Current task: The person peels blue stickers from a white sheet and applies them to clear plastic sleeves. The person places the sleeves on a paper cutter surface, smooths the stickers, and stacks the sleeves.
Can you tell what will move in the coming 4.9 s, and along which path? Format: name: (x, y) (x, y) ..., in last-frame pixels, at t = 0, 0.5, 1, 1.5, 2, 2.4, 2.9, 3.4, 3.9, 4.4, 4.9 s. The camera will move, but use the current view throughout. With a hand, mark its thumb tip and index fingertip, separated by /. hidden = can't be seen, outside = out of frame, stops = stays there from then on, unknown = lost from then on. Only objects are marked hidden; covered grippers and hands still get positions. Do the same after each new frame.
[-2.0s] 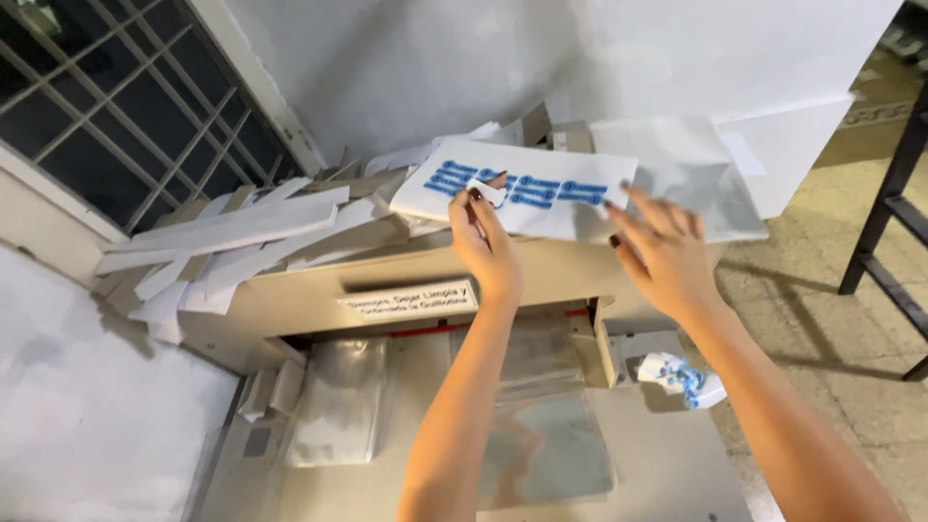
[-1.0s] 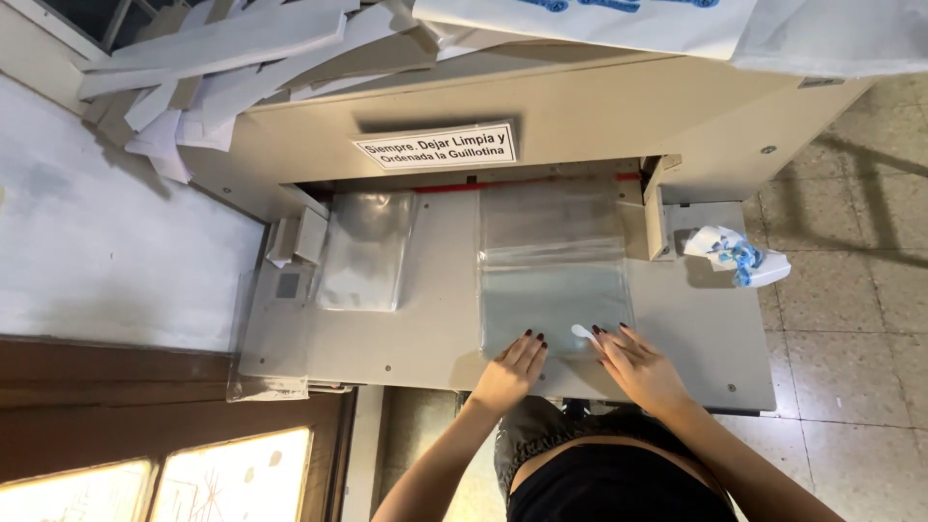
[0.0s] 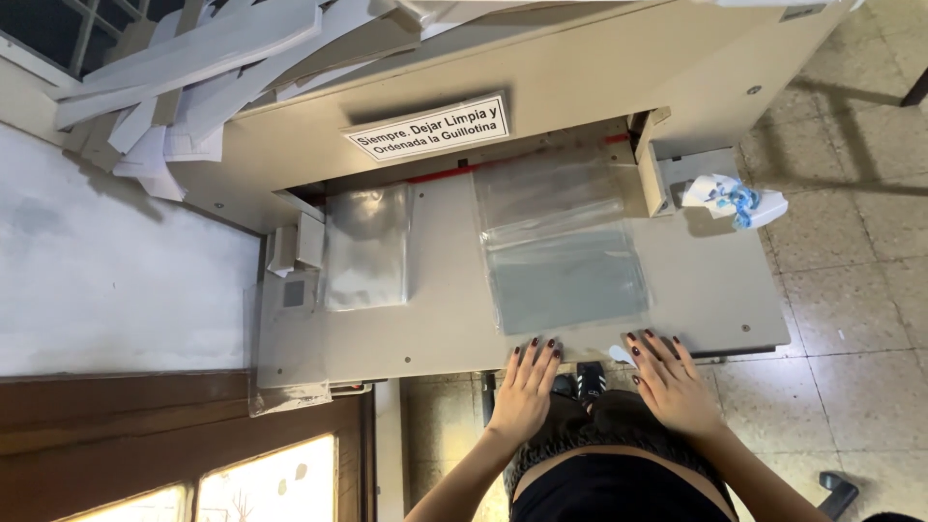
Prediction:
blue sticker: (621, 354) (627, 359) (633, 352) (639, 350) (638, 353) (582, 330) (568, 323) stops
left hand: (545, 388)/(558, 354) (538, 395)/(548, 361) (530, 398)/(534, 366) (532, 399)/(533, 369) (533, 400)/(531, 370) (569, 335)/(564, 334) (556, 327)/(552, 332) (558, 330)/(552, 334) (558, 331)/(550, 335) (559, 332)/(549, 335) (559, 331)/(538, 329)
right hand: (637, 379)/(630, 345) (637, 386)/(634, 351) (641, 382)/(644, 353) (645, 383)/(652, 353) (647, 385)/(654, 356) (601, 328)/(594, 325) (582, 319)/(581, 323) (589, 326)/(594, 330) (585, 325)/(592, 335) stops

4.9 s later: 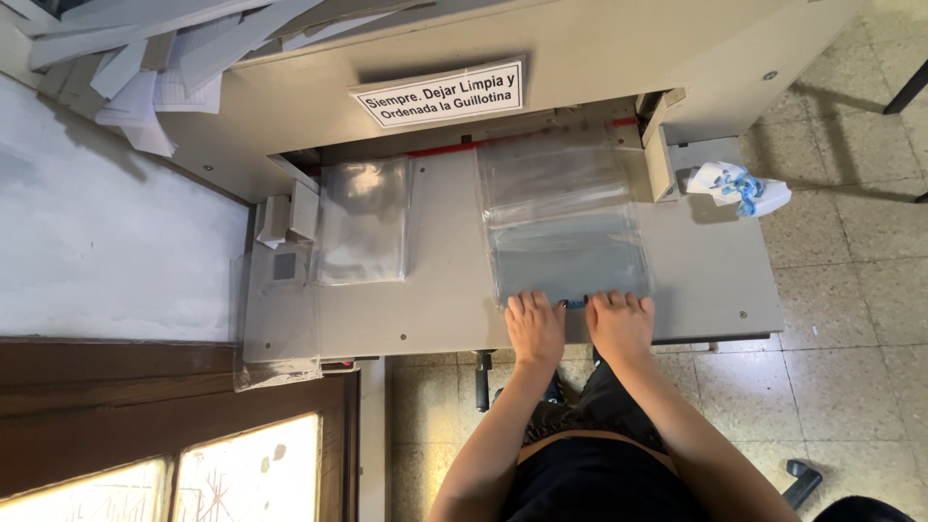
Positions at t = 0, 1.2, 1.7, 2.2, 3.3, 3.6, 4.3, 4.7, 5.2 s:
blue sticker: (574, 303) (375, 243) (401, 282) (415, 323) (414, 331) stops
blue sticker: hidden outside outside outside outside hidden hidden hidden (673, 45)
clear plastic sleeve: (568, 261) (384, 236) (357, 222) (395, 291) (405, 302) stops
left hand: (564, 307)/(542, 305) (362, 256)/(369, 253) (386, 307)/(401, 294) (406, 348)/(427, 337) outside outside outside outside (645, 44)/(666, 28)
right hand: (588, 299)/(599, 311) (706, 279)/(697, 283) (699, 282)/(688, 286) (691, 274)/(676, 279) outside outside outside outside outside

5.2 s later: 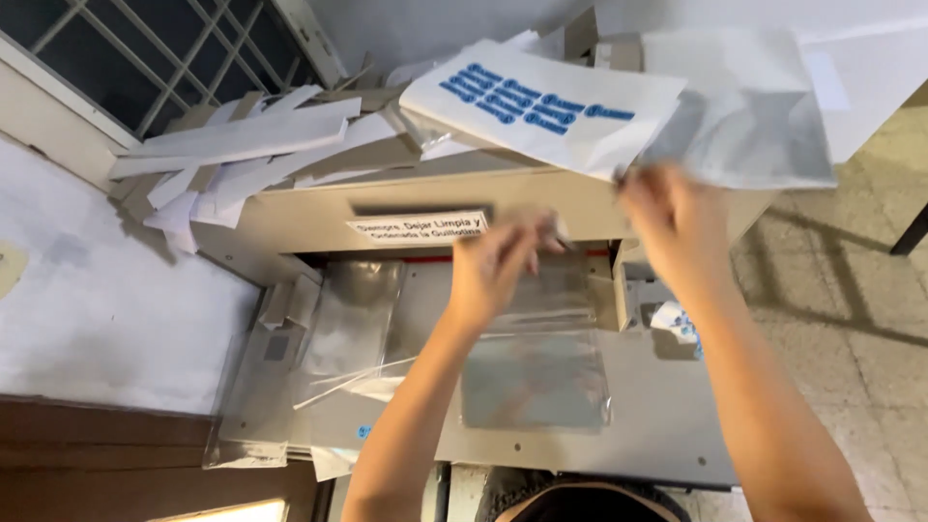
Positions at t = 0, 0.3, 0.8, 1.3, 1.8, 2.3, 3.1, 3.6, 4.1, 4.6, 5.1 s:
blue sticker: (558, 229) (544, 363) hidden hidden hidden hidden hidden (532, 433) stops
left hand: (529, 230)/(549, 218) (522, 392)/(532, 380) (514, 439)/(515, 428) (515, 425)/(514, 417) (508, 407)/(502, 411) (500, 426)/(503, 403) (524, 433)/(520, 397) (516, 429)/(519, 413) (522, 428)/(517, 413) (524, 428)/(524, 410) (516, 437)/(526, 410)
right hand: (618, 185)/(631, 192) (565, 364)/(560, 364) (561, 450)/(555, 436) (571, 432)/(567, 429) (563, 410)/(570, 419) (573, 467)/(560, 457) (581, 482)/(565, 455) (542, 433)/(545, 428) (548, 432)/(548, 415) (547, 429)/(550, 421) (545, 431)/(546, 425)

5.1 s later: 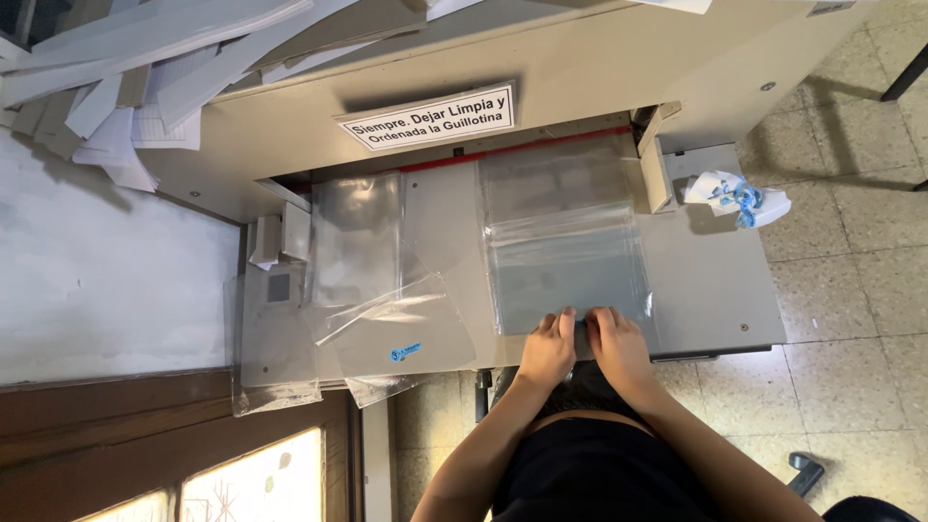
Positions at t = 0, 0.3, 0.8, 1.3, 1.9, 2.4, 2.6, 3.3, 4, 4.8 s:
blue sticker: (580, 323) (578, 322) (580, 328) (561, 213) (529, 183) (535, 171) (537, 181) (474, 226) (402, 278) (402, 278)
clear plastic sleeve: (568, 278) (568, 278) (566, 277) (567, 227) (554, 218) (559, 211) (554, 224) (449, 290) (409, 304) (409, 304)
left hand: (561, 335)/(569, 308) (561, 334)/(567, 307) (559, 362)/(571, 334) (548, 200)/(544, 205) (546, 243)/(565, 218) (542, 256)/(540, 220) (540, 245)/(543, 229) (483, 276)/(487, 266) (461, 333)/(481, 280) (552, 372)/(558, 337)
right hand: (590, 325)/(590, 319) (588, 322)/(589, 316) (634, 326)/(632, 311) (647, 318)/(643, 304) (602, 339)/(600, 326) (616, 329)/(608, 317) (549, 319)/(538, 298) (506, 323)/(496, 315) (599, 335)/(589, 316) (627, 341)/(600, 330)

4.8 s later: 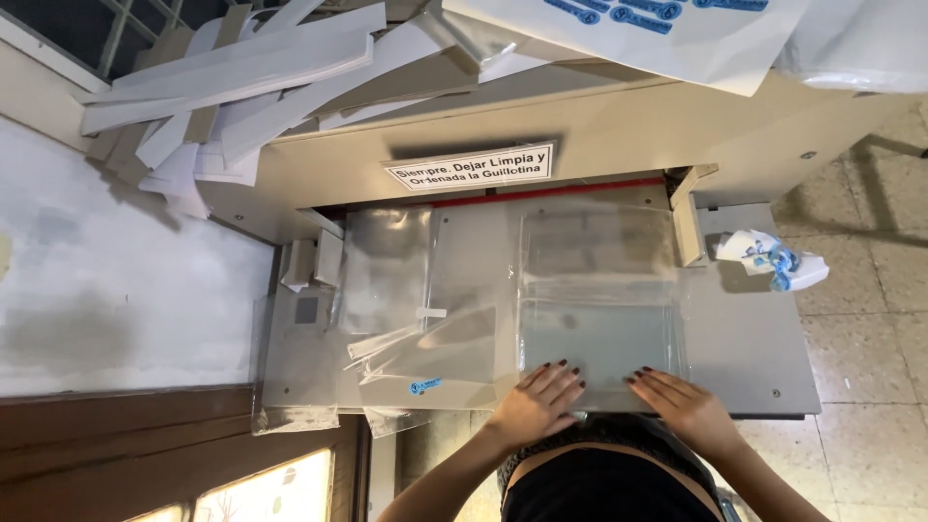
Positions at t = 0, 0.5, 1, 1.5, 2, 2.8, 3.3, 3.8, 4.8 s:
blue sticker: (431, 313) (431, 313) (431, 313) (431, 313) (431, 313) (431, 313) (431, 313) (431, 313) (412, 295)
clear plastic sleeve: (435, 344) (435, 344) (435, 344) (435, 344) (435, 344) (435, 344) (435, 344) (435, 344) (416, 321)
stack of small clear sleeves: (386, 270) (386, 270) (386, 270) (391, 265) (468, 227) (357, 356) (291, 360) (293, 357) (298, 365)
left hand: (577, 422)/(585, 386) (566, 390)/(563, 368) (349, 330)/(343, 319) (382, 305)/(359, 289) (442, 364)/(427, 328) (232, 492)/(270, 421) (246, 409)/(256, 400) (304, 403)/(266, 413) (340, 342)/(341, 356)
right hand: (657, 398)/(629, 384) (669, 403)/(647, 391) (470, 279)/(482, 261) (402, 236)/(441, 226) (501, 212)/(505, 220) (394, 326)/(393, 320) (313, 310)/(315, 297) (473, 306)/(503, 275) (469, 269)/(470, 260)

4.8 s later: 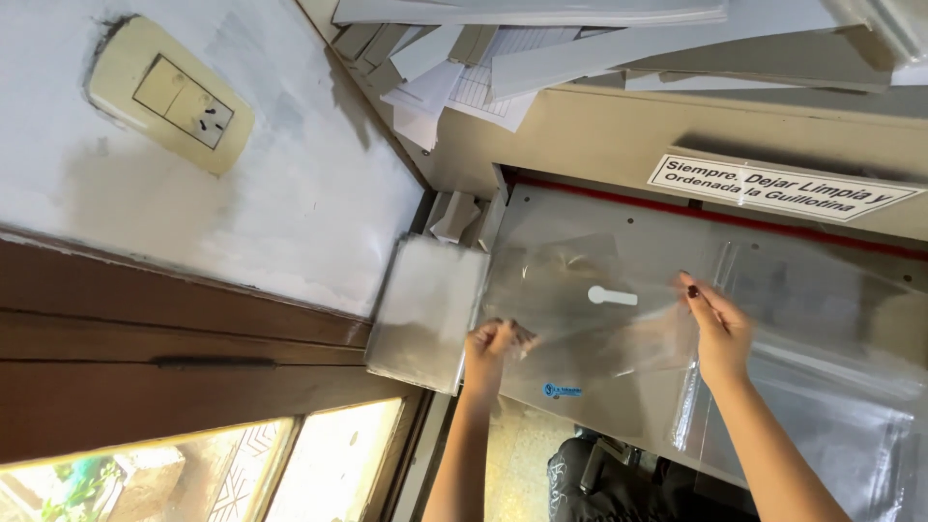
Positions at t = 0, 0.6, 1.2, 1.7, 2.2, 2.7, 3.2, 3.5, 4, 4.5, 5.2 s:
blue sticker: (612, 296) (581, 395) (571, 387) (549, 342) (553, 354) stops
clear plastic sleeve: (597, 322) (576, 328) (578, 336) (575, 299) (573, 307) stops
clear plastic sleeve: (805, 413) (805, 413) (805, 413) (805, 413) (804, 431) (786, 410) (809, 371) (833, 375) (832, 385) (815, 370) (815, 370)
left hand: (520, 319)/(518, 334) (502, 265)/(509, 263) (516, 304)/(492, 296) (522, 243)/(513, 235) (717, 388)/(692, 344) (691, 301)/(679, 295) (704, 287)/(684, 261) (833, 514)/(840, 459) (819, 504)/(823, 450) outside/(853, 512) outside/(807, 507)
right hand: (688, 289)/(689, 277) (648, 444)/(618, 418) (627, 308)/(655, 287) (668, 324)/(670, 313) (883, 464)/(914, 460) (912, 471)/(908, 469) (910, 457)/(908, 454) (909, 459)/(923, 445) (852, 465)/(857, 426) (809, 403)/(828, 362) (820, 399)/(835, 358)

